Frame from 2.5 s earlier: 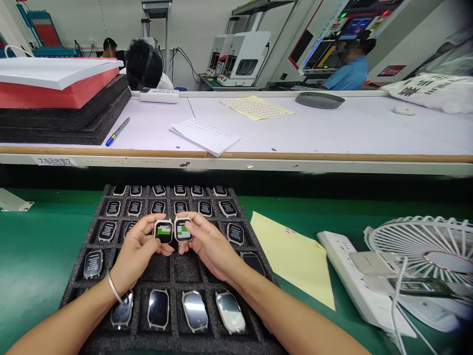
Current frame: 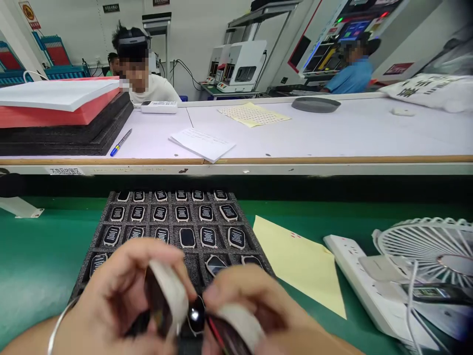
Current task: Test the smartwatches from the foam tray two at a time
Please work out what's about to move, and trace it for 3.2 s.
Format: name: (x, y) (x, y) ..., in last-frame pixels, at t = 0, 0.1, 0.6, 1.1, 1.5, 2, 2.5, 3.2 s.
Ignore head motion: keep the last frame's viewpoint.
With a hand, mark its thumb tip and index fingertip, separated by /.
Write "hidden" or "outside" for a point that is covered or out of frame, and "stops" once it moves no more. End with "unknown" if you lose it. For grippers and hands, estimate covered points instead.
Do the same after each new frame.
silver smartwatch with lit screen: (166, 299) (164, 243) (163, 232) (164, 229) stops
silver smartwatch with lit screen: (233, 330) (214, 254) (185, 232) (189, 229) stops
left hand: (182, 306)/(174, 245) (181, 266)/(170, 223) (173, 240)/(166, 220) (171, 230)/(165, 215) stops
right hand: (228, 332)/(207, 278) (214, 279)/(202, 232) (187, 231)/(182, 218) (191, 224)/(184, 215) (191, 224)/(185, 216) (192, 224)/(186, 213) (189, 227)/(184, 215) (188, 232)/(183, 215)

